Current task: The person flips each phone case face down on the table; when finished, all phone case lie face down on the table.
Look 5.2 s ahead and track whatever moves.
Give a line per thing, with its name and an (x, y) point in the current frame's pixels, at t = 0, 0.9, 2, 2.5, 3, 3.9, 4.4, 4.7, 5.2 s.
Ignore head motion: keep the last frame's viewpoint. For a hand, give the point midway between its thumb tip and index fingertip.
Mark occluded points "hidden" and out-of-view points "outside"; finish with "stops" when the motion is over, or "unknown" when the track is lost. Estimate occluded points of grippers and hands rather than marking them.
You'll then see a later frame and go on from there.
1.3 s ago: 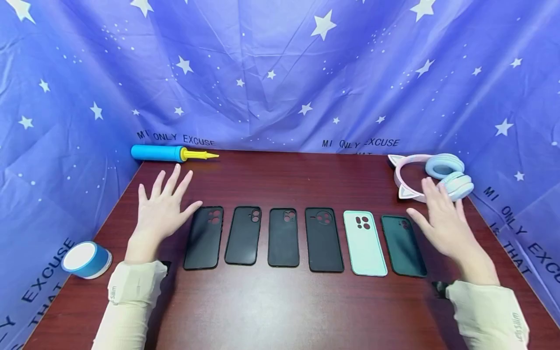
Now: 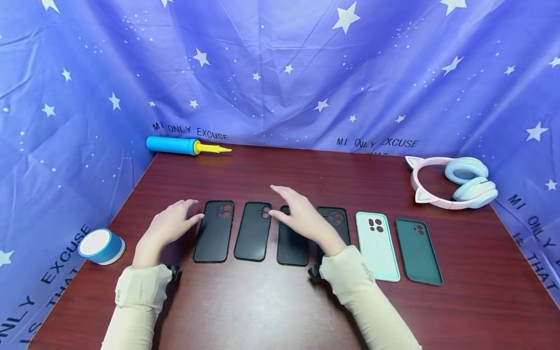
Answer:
large black phone case: (214, 231) (214, 231) (213, 230) (213, 227) (214, 225) (218, 224) (220, 224) stops
left hand: (203, 209) (205, 220) (205, 220) (203, 214) (207, 212) (215, 211) (218, 215) (220, 219) (215, 221)
right hand: (273, 199) (230, 223) (229, 227) (226, 227) (222, 232) (221, 226) (221, 224) stops

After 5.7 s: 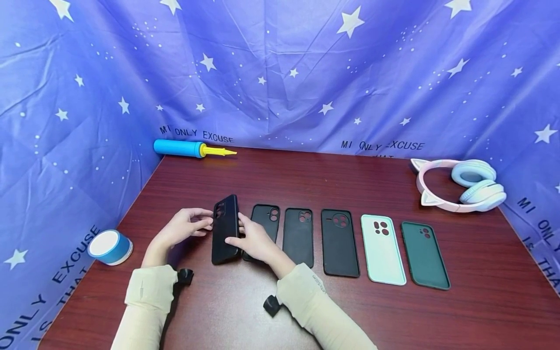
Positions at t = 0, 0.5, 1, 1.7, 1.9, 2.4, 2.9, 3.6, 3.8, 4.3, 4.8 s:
left hand: (215, 218) (213, 216) (211, 216) (215, 210) (225, 206) (249, 212) (252, 218) stops
right hand: (233, 225) (235, 227) (231, 229) (250, 224) (262, 222) (273, 225) (271, 223) (271, 221) (271, 220) (271, 220) (267, 222)

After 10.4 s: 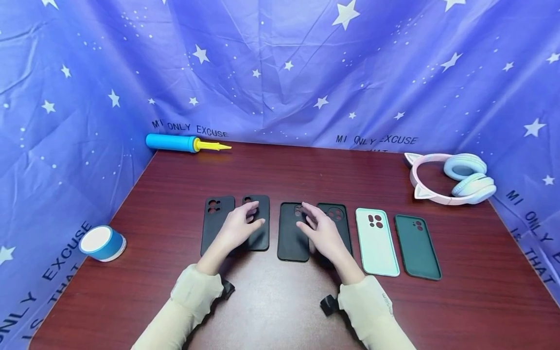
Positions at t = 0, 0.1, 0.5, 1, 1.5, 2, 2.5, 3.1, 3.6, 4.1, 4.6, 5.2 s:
left hand: (265, 211) (270, 211) (282, 218) (286, 222) (286, 221) (282, 215) (279, 215) (280, 218) (282, 216) (285, 215) (290, 216) (290, 217)

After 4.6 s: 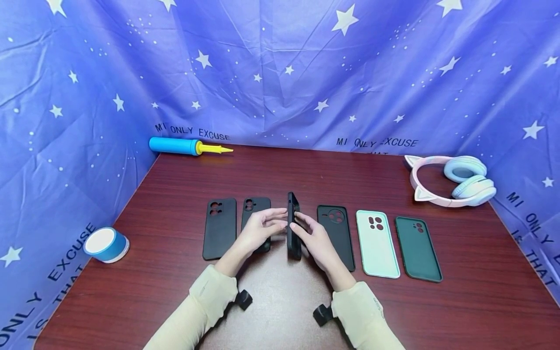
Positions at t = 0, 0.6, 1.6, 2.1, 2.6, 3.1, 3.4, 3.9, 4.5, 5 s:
left hand: (290, 217) (291, 219) (286, 220) (286, 220) (287, 218) (289, 215) (300, 214) (323, 219) stops
right hand: (297, 218) (298, 218) (308, 217) (310, 218) (307, 220) (309, 214) (327, 209) (349, 214) stops

